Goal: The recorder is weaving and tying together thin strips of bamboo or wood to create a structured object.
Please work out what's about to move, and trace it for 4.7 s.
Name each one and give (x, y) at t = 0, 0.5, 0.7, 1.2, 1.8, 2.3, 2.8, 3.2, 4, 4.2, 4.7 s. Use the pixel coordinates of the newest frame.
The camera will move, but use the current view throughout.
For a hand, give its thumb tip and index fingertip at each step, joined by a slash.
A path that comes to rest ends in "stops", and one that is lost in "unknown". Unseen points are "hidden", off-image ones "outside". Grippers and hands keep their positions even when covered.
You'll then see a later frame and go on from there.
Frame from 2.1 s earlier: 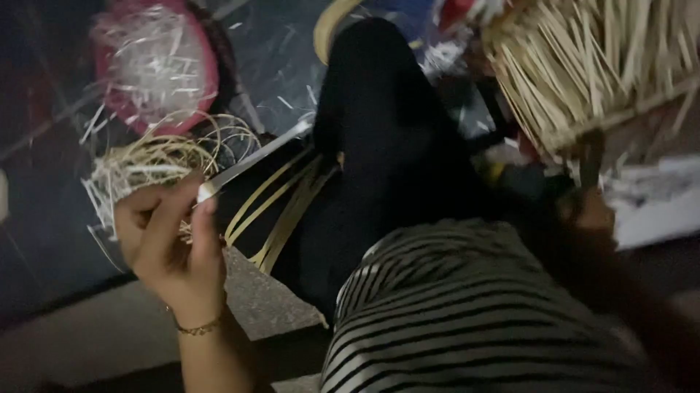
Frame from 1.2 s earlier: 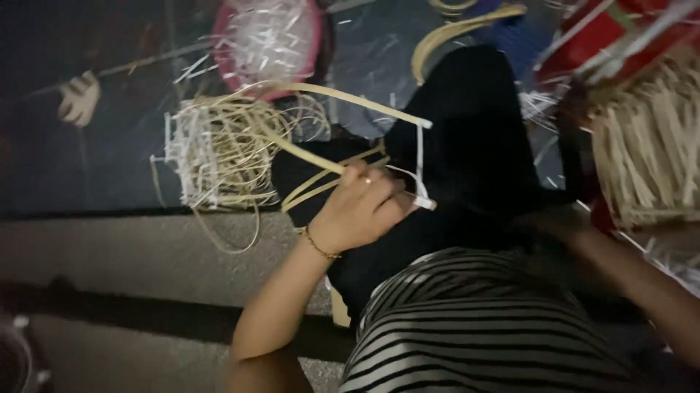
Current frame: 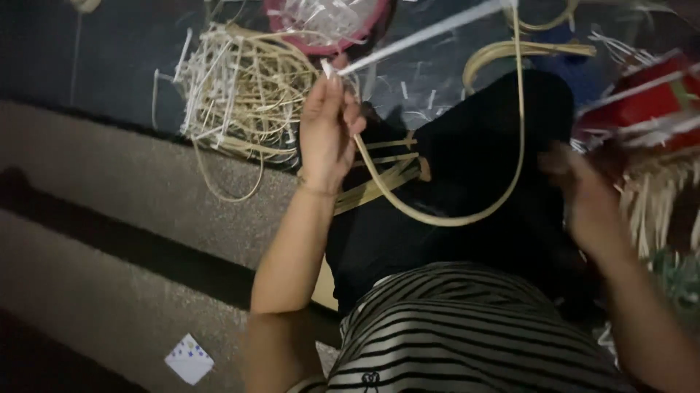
long flexible bamboo strip: hidden (361, 148) (380, 150) (339, 130) (315, 203) (315, 196) (319, 215) (318, 237) (358, 234) (330, 213) (313, 225)
short bamboo stick with bent ends: hidden hidden hidden hidden hidden hidden (557, 262) (436, 150) (397, 205) hidden hidden
left hand: (322, 77)/(334, 58) (298, 131)/(295, 123) (349, 148)/(347, 141) (300, 155)/(309, 134) (297, 176)/(300, 158) (332, 156)/(321, 142) (354, 120)/(353, 115) (346, 158)/(351, 135) (366, 201)/(374, 182) (313, 154)/(323, 121) (299, 147)/(303, 126)
right hand: (581, 177)/(577, 158) (521, 172)/(517, 150) (514, 179)/(513, 158) (611, 167)/(609, 156) (605, 296)/(619, 308) (549, 331)/(564, 286) (563, 282)/(547, 251) (465, 179)/(456, 170) (418, 209)/(417, 213) (489, 179)/(490, 186) outside

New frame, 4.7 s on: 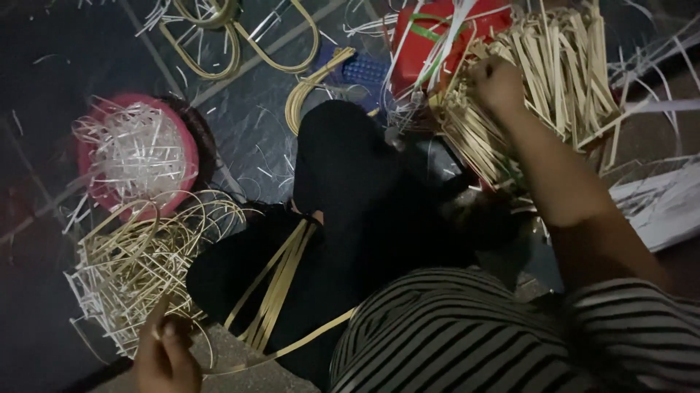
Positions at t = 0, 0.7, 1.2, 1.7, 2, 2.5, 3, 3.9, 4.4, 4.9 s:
long flexible bamboo strip: (235, 369) outside outside outside outside outside outside outside outside (206, 378)
short bamboo stick with bent ends: hidden hidden (239, 247) (273, 247) (280, 257) (290, 272) (280, 310) (288, 304) (288, 293) (299, 294)
left hand: (168, 323)/(162, 300) (160, 326)/(163, 312) (282, 327)/(259, 308) (249, 311)/(213, 301) (235, 309)/(213, 292) (157, 336)/(159, 310) (154, 327)/(154, 309) (249, 309)/(245, 290) (267, 297)/(263, 281) (261, 284)/(258, 280)
right hand: (470, 70)/(476, 71) outside (214, 230)/(221, 228) (248, 230)/(246, 229) (272, 291)/(259, 286) (271, 267)/(281, 271) (271, 313)/(275, 319) (285, 301)/(287, 302) (300, 290)/(285, 285) (416, 59)/(416, 57)

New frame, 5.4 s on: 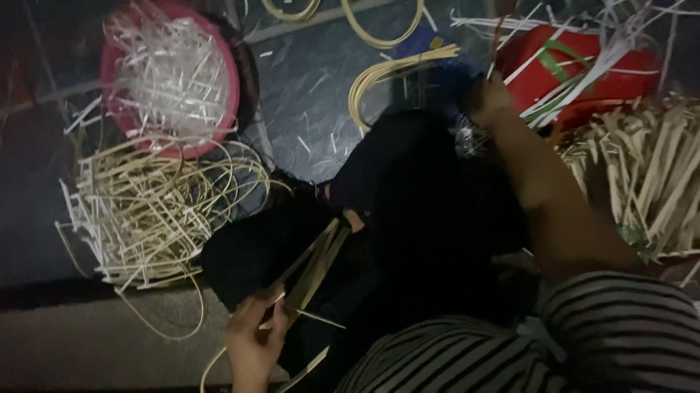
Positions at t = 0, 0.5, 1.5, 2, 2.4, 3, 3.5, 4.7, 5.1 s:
long flexible bamboo strip: (206, 373) (195, 388) outside outside outside outside outside outside outside
short bamboo stick with bent ends: (315, 317) (311, 310) (301, 335) (304, 341) (313, 330) (310, 339) (315, 332) (309, 320) (315, 330)
white binding strip: hidden hidden (331, 115) (307, 235) (303, 237) (294, 217) (314, 219) (273, 239) (271, 222)
left hand: (278, 300)/(277, 286) (276, 289)/(271, 274) (267, 306)/(264, 294) (290, 314)/(282, 298) (300, 302)/(298, 293) (295, 314)/(283, 292) (295, 308)/(295, 300) (284, 300)/(290, 286) (298, 314)/(297, 300)
right hand: (472, 104)/(475, 101) (342, 164)/(345, 160) (441, 141)/(436, 139) (314, 304)/(305, 293) (313, 308)/(306, 299) (310, 253)/(322, 250) (322, 273)/(318, 271) (315, 293)/(304, 284) (314, 269)/(311, 264)

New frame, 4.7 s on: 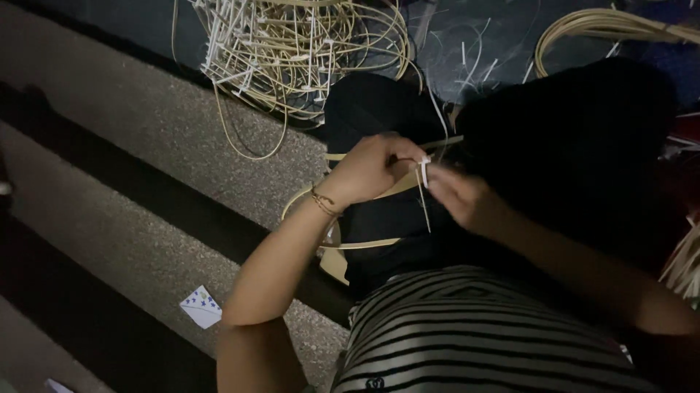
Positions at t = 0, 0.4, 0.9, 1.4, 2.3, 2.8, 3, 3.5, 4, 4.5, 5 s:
long flexible bamboo strip: (287, 210) (288, 224) (285, 229) (286, 230) (291, 230) (285, 229) (317, 254) (318, 254) (283, 221) (289, 219) (292, 213)
short bamboo stick with bent ends: (423, 200) (435, 206) (431, 204) (431, 212) (433, 206) (426, 206) (419, 199) (424, 201) (409, 183) (426, 202) (422, 179)
white binding strip: (437, 111) (446, 95) (443, 107) (443, 99) (432, 162) (448, 107) (449, 94) (430, 116) (505, 108) (441, 121) (444, 135)
left hand: (414, 169)/(426, 161) (429, 184)/(437, 171) (421, 184)/(434, 171) (424, 197)/(432, 180) (412, 188)/(419, 176) (412, 182)/(417, 170) (399, 169)/(404, 159) (404, 166)/(409, 155) (396, 158)/(393, 154) (416, 173)/(402, 166) (415, 170)/(419, 159)
right hand: (437, 182)/(435, 169) (453, 161)/(447, 157) (444, 195)/(448, 193) (425, 172)/(434, 172) (421, 162)/(417, 163) (411, 196)/(407, 203) (418, 172)/(409, 163) (439, 176)/(431, 167) (639, 138)/(611, 139) (425, 150)/(430, 169) (420, 215)/(421, 206)

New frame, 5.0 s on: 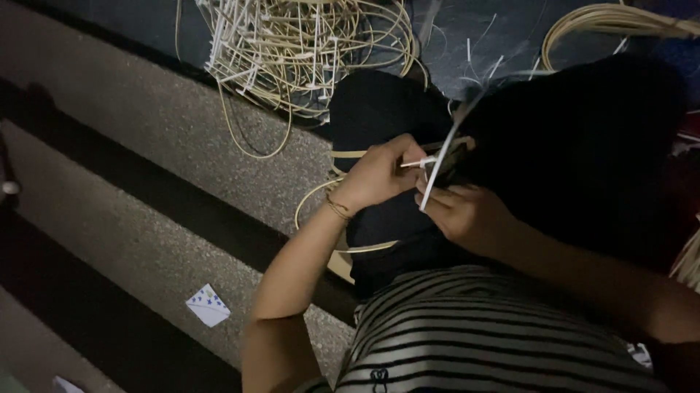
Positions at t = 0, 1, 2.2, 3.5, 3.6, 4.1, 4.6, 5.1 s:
long flexible bamboo strip: (297, 216) (305, 268) (302, 247) (318, 250) stops
short bamboo stick with bent ends: (427, 183) (402, 179) (426, 154) (430, 184) (436, 187) (438, 193) (477, 219) (463, 195)
white binding strip: (448, 140) (447, 110) hidden (422, 180) (413, 207) (429, 191) (429, 173) (402, 202)
left hand: (419, 175)/(423, 164) (375, 150)/(374, 144) (369, 154)/(365, 145) (398, 192)/(399, 181) (399, 186)/(396, 178) (405, 200)/(406, 193) (414, 210)/(418, 203) (398, 183)/(405, 169)
right hand: (425, 219)/(426, 210) (466, 158)/(454, 141) unknown

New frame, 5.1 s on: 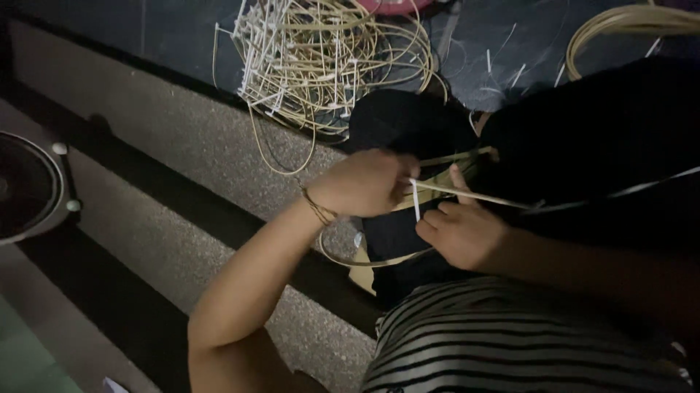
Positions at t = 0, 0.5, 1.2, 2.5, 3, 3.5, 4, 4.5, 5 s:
long flexible bamboo strip: (328, 254) (359, 259) (333, 254) (335, 268) (334, 264) (333, 264) (343, 258) (333, 265) (365, 258)
short bamboo stick with bent ends: (476, 195) (488, 257) (501, 231) (489, 187) (506, 200) (503, 218) (501, 236) (492, 223) (489, 226)
white binding strip: (417, 204) (438, 208) (433, 204) (449, 214) (449, 223) (442, 215) (444, 209) (441, 206) (453, 203)
left hand: (407, 185)/(415, 171) (421, 227)/(427, 206) (426, 217)/(425, 209) (424, 179)/(425, 171) (432, 194)/(439, 180) (435, 201)/(429, 195) (434, 222)/(432, 215) (433, 207)/(423, 201) (436, 222)/(421, 217)
right hand: (437, 239)/(433, 235) (446, 203)/(434, 215) (459, 202)/(450, 204) (475, 228)/(463, 232) (471, 239)/(451, 245) (464, 231)/(443, 239) (463, 194)/(458, 199) (458, 225)/(452, 235) (473, 220)/(470, 233)

